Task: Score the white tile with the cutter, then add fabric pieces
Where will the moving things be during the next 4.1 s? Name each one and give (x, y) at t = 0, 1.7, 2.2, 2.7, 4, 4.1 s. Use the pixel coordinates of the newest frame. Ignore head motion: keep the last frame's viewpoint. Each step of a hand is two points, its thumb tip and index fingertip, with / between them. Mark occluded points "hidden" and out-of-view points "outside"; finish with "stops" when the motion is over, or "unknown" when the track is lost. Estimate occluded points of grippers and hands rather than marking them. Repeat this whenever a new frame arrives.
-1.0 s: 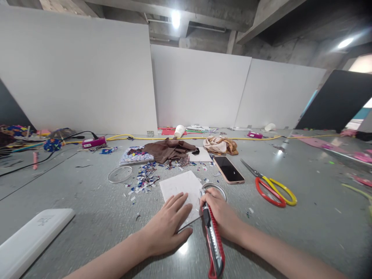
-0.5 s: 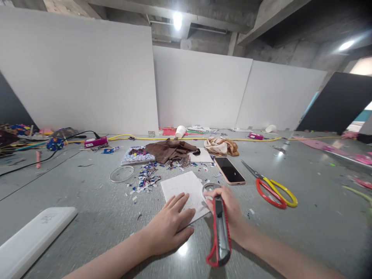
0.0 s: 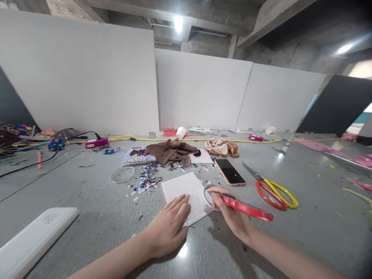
red utility knife: (241, 207) hidden hidden (229, 228) (221, 236) (220, 236)
silver-white ring: (213, 195) (211, 190) (211, 190) (211, 190) (216, 185) (215, 184)
left hand: (184, 227)/(191, 213) (187, 231)/(198, 213) (187, 232)/(198, 213) (187, 231)/(197, 212) (186, 231)/(200, 212) (186, 231)/(200, 212)

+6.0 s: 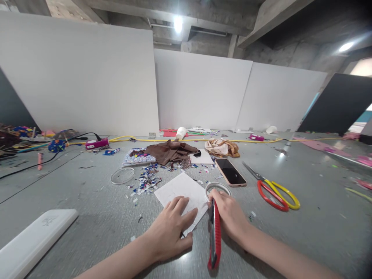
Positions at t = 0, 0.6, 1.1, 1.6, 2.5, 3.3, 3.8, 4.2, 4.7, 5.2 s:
red utility knife: (216, 232) (232, 213) (233, 226) (232, 229) (223, 228) (228, 219) (224, 228) (225, 236) (224, 236) (224, 230)
white square tile: (183, 201) (183, 201) (183, 201) (183, 201) (183, 201) (183, 201) (188, 202) (188, 204) (188, 205) (192, 202)
silver-white ring: (218, 193) (218, 194) (218, 194) (218, 194) (217, 193) (219, 181) (209, 188) (200, 196) (202, 198) (212, 193)
left hand: (188, 233)/(200, 213) (188, 234)/(195, 212) (187, 233)/(197, 215) (188, 233)/(197, 215) (188, 233)/(200, 210) (186, 235)/(202, 212) (192, 233)/(194, 202) (188, 213)/(192, 217) (187, 212)/(186, 221) (185, 208)/(189, 196)
right hand: (215, 202)/(211, 205) (209, 209)/(210, 207) (211, 218)/(212, 215) (211, 219)/(212, 214) (214, 204)/(213, 207) (215, 195)/(217, 200) (209, 201)/(210, 205) (208, 212)/(209, 218) (206, 212)/(207, 217) (211, 202)/(210, 209)

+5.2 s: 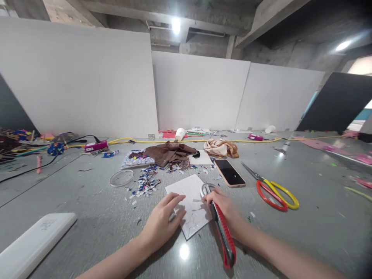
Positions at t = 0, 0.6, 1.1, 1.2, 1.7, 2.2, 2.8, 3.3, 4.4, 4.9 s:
red utility knife: (223, 231) (222, 229) (220, 229) (219, 230) (217, 232) (216, 234) (237, 207) (234, 224) (233, 228) (231, 223)
left hand: (184, 210)/(188, 198) (191, 231)/(193, 201) (193, 231)/(193, 208) (192, 231)/(193, 209) (192, 232)/(197, 217) (191, 231)/(199, 218) (192, 231)/(193, 211) (191, 229)/(193, 226) (192, 229)/(195, 223) (191, 229)/(195, 223)
right hand: (210, 203)/(209, 210) (207, 209)/(203, 208) (206, 208)/(201, 209) (205, 209)/(201, 210) (204, 208)/(200, 211) (202, 209)/(200, 212) (212, 199)/(209, 203) (209, 218)/(208, 214) (210, 224)/(204, 216) (210, 223)/(204, 214)

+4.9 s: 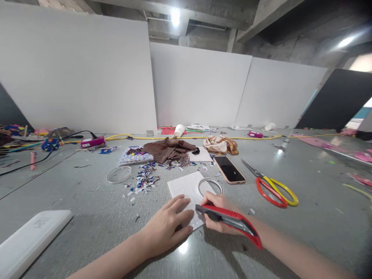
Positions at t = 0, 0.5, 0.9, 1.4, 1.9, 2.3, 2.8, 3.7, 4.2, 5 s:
red utility knife: (231, 220) (232, 219) (235, 214) (222, 226) (217, 227) (227, 214) (231, 216) (229, 216) (231, 214) (232, 211)
silver-white ring: (210, 188) (210, 188) (209, 187) (215, 184) (217, 181) (211, 190) (215, 189) stops
left hand: (190, 227)/(194, 220) (190, 226)/(193, 220) (189, 224)/(195, 216) (189, 221)/(196, 213) stops
right hand: (209, 220)/(203, 212) (209, 220)/(205, 211) (210, 191)/(209, 187) (209, 199)/(210, 205) (211, 198)/(208, 203) (207, 191)/(210, 193) (205, 211)/(207, 209) (207, 213)/(205, 210) (205, 209)/(206, 206) (204, 204)/(204, 201)

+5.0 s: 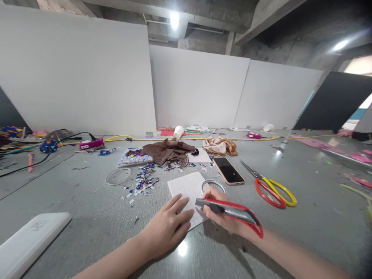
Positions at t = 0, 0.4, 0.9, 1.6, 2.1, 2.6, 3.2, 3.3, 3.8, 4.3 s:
red utility knife: (232, 212) (222, 224) (231, 200) (224, 233) (223, 239) (223, 237) (220, 221) (220, 221) (217, 222) (215, 224)
silver-white ring: (214, 190) (212, 190) (239, 165) (205, 189) (202, 194) (208, 194) (213, 191) stops
left hand: (187, 222)/(195, 215) (188, 223)/(197, 214) (187, 223)/(197, 214) (184, 215)/(190, 201) (181, 209)/(183, 212) (183, 216)/(189, 212) (186, 222)/(188, 195) (186, 219)/(188, 195) (186, 217)/(191, 199) (186, 215)/(194, 211)
right hand: (204, 206)/(203, 202) (210, 200)/(209, 202) (229, 180)/(224, 184) (207, 204)/(207, 212) (204, 212)/(204, 217) (204, 206)/(203, 213) (203, 201)/(203, 201) (202, 201)/(202, 201) (202, 201)/(201, 202) (201, 200)/(202, 204)

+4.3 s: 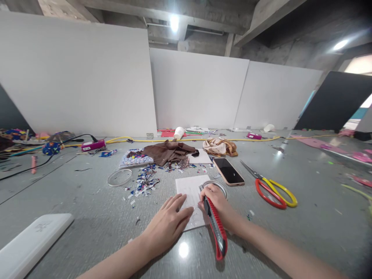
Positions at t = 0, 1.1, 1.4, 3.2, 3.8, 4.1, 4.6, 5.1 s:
red utility knife: (216, 225) (225, 217) (227, 210) (224, 221) (224, 219) (225, 220) (221, 213) (216, 225)
silver-white ring: (214, 191) (214, 192) (215, 190) (215, 190) (215, 190) (215, 190) (214, 188) (216, 183)
left hand: (187, 216)/(194, 211) (190, 227)/(196, 208) stops
right hand: (201, 201)/(202, 205) (207, 194)/(210, 193) (204, 200)/(202, 200) (206, 216)/(204, 209) (206, 214)/(206, 209) (207, 216)/(207, 208) (207, 194)/(209, 196) (209, 198)/(207, 203)

